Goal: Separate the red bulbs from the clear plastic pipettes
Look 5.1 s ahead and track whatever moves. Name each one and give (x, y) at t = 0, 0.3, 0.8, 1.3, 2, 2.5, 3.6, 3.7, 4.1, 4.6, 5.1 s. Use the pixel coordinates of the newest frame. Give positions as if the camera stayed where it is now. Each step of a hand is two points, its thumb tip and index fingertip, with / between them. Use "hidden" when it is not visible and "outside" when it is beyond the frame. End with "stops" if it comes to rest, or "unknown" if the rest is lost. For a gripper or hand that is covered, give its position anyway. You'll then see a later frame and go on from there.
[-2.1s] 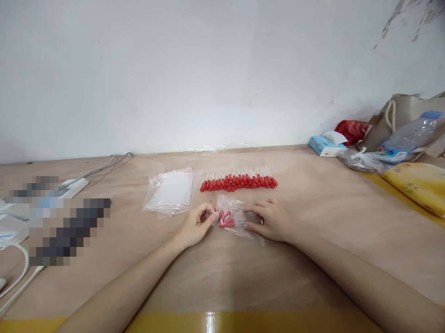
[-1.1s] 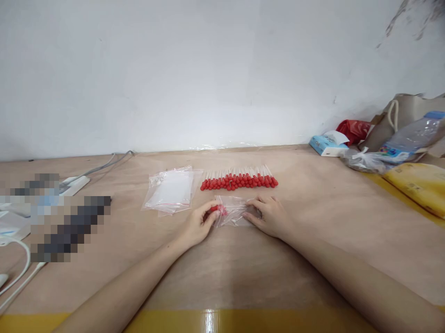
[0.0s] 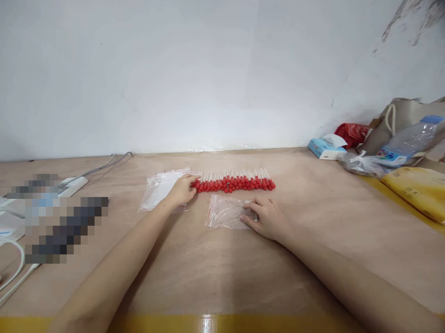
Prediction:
clear zip bag: (229, 212) (229, 212) (229, 216) (226, 218) (167, 186) stops
red rubber bulb: hidden hidden hidden hidden hidden hidden (214, 202) (220, 205) (219, 205) (221, 207) (220, 211)
clear pipette tube: hidden hidden hidden hidden hidden hidden (230, 198) (235, 202) (232, 205) (231, 208) (231, 211)
left hand: (193, 188)/(201, 178) (203, 194)/(210, 185) (219, 220)/(219, 200) (218, 226)/(216, 197) (162, 182)/(151, 176) (179, 186)/(177, 181) (210, 206)/(211, 200) (215, 208)/(218, 203) (214, 208)/(218, 198) (222, 209)/(226, 208) (220, 210)/(220, 216)
right hand: (243, 217)/(244, 209) (244, 214)/(243, 207) (243, 230)/(234, 205) (243, 232)/(230, 212) (244, 226)/(235, 210) (244, 226)/(235, 210) (245, 213)/(243, 188) (245, 212)/(241, 192) (235, 208)/(232, 201) (234, 210)/(230, 207) (235, 212)/(234, 214)

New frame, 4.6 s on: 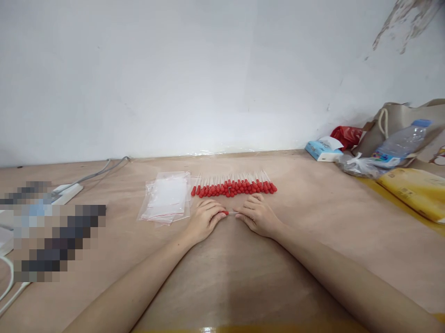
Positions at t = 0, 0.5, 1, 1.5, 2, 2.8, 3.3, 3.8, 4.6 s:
red rubber bulb: (225, 213) (224, 216) (215, 209) (171, 188) (172, 190) (174, 194) stops
clear pipette tube: (236, 214) (235, 216) (237, 206) (225, 202) (221, 206) stops
red rubber bulb: hidden hidden hidden hidden hidden (207, 193) (225, 216) (225, 220) (214, 217)
clear pipette tube: hidden hidden hidden hidden hidden (221, 187) (237, 217) (236, 221) (244, 215)
left hand: (225, 214)/(229, 213) (223, 215)/(223, 221) (213, 210)/(217, 211) (173, 189)/(170, 184) (191, 194)/(188, 191) (205, 196)/(203, 198) (223, 220)/(225, 218) (225, 221)/(227, 219) (215, 220)/(219, 220)
right hand: (237, 215)/(233, 212) (239, 217)/(237, 218) (246, 209)/(239, 206) (229, 206)/(227, 207) (212, 222)/(220, 211) (241, 217)/(241, 192) (237, 220)/(232, 214) (239, 221)/(230, 218) (251, 217)/(240, 213)

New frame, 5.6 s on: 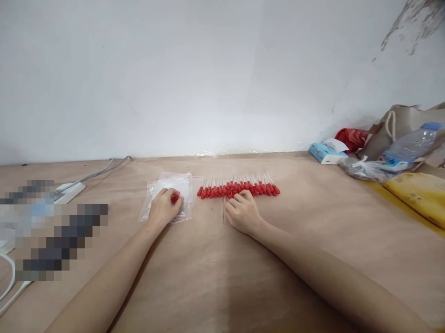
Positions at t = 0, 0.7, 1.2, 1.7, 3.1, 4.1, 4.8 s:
red rubber bulb: hidden (201, 192) (193, 189) (231, 221) (231, 231) (177, 193) hidden
clear pipette tube: hidden (205, 182) (201, 179) (242, 221) (240, 231) (227, 204) (227, 210)
left hand: (181, 197)/(179, 197) (201, 189)/(197, 192) (192, 190)/(189, 192) (225, 223)/(227, 223) (227, 229)/(230, 232) (180, 196)/(177, 194) (206, 197)/(206, 191)
right hand: (229, 207)/(228, 209) (217, 225)/(224, 209) (230, 216)/(232, 206) (244, 224)/(239, 216) (248, 234)/(240, 230) (228, 203)/(225, 206) (216, 232)/(221, 209)

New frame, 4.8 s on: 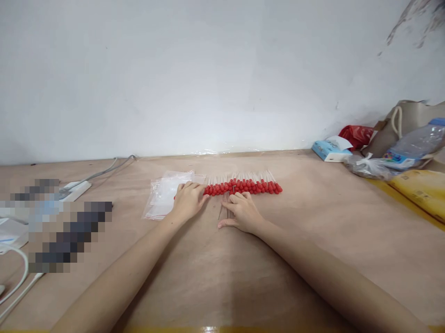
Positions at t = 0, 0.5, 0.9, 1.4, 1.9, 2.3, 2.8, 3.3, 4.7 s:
red rubber bulb: (206, 191) (194, 189) (232, 218) (233, 221) (233, 231) (223, 227) (180, 189) (184, 193) (184, 193)
clear pipette tube: (209, 180) (205, 177) (244, 218) (242, 223) (242, 231) (248, 227) (248, 211) (230, 206) hidden
left hand: (208, 195)/(208, 189) (197, 194)/(199, 188) (222, 222)/(229, 216) (231, 230)/(237, 217) (230, 231)/(232, 231) (224, 230)/(226, 232) (182, 193)/(180, 185) (197, 201)/(196, 199) (226, 220)/(224, 203)
right hand: (218, 229)/(223, 207) (238, 216)/(237, 204) (251, 225)/(245, 209) (243, 225)/(239, 223) (245, 232)/(243, 231) (252, 229)/(250, 230) (258, 216)/(251, 213) (235, 201)/(233, 201) (237, 214)/(232, 212)

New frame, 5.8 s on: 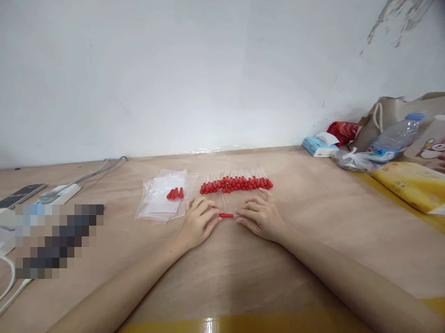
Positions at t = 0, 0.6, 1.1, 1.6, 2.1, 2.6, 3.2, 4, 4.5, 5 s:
red rubber bulb: (226, 216) (225, 223) (188, 196) (171, 191) hidden hidden hidden hidden hidden hidden
clear pipette tube: (238, 216) (235, 223) (243, 204) (222, 202) hidden hidden hidden hidden hidden hidden
red rubber bulb: hidden hidden hidden hidden (203, 189) (201, 182) (224, 215) (223, 221) (216, 214) (167, 185)
clear pipette tube: hidden hidden hidden hidden hidden (208, 172) (235, 215) (233, 222) (236, 213) (232, 195)
left hand: (218, 217)/(221, 215) (222, 222)/(223, 224) (185, 200)/(188, 192) (172, 192)/(169, 189) (210, 194)/(213, 187) (201, 188)/(203, 184) (216, 221)/(224, 215) (221, 222)/(223, 224) (214, 216)/(219, 215) (169, 186)/(165, 181)
right hand: (240, 217)/(236, 209) (239, 221)/(237, 223) (251, 209)/(243, 202) (225, 196)/(225, 200) (210, 216)/(214, 199) (241, 212)/(240, 202) (237, 218)/(232, 210) (238, 221)/(237, 222) (243, 214)/(240, 216) (239, 202)/(236, 202)

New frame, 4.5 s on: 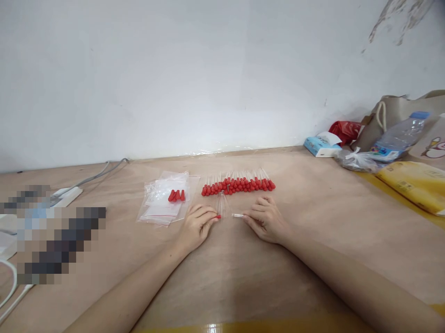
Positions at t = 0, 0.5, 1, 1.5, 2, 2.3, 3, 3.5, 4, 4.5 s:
red rubber bulb: (218, 216) (169, 187) (173, 191) hidden hidden hidden hidden hidden hidden hidden
clear pipette tube: (239, 216) (234, 197) (226, 207) hidden hidden hidden hidden hidden hidden hidden
red rubber bulb: hidden hidden hidden (209, 190) (204, 191) (224, 217) (228, 223) (226, 223) (157, 188) hidden
clear pipette tube: hidden hidden hidden hidden (217, 183) (238, 213) (238, 223) (237, 223) (237, 197) (230, 208)
left hand: (217, 219)/(221, 218) (170, 189)/(167, 183) (175, 188)/(172, 187) (210, 193)/(212, 189) (207, 197)/(209, 188) (218, 224)/(226, 218) (225, 223)/(229, 223) (224, 223)/(228, 226) (159, 191)/(161, 185) (187, 193)/(186, 188)
right hand: (246, 216)/(243, 218) (241, 204)/(238, 204) (224, 215)/(226, 208) (235, 211)/(232, 207) (244, 207)/(244, 187) (241, 220)/(233, 210) (240, 223)/(239, 224) (241, 223)/(238, 224) (247, 204)/(240, 199) (234, 211)/(235, 206)

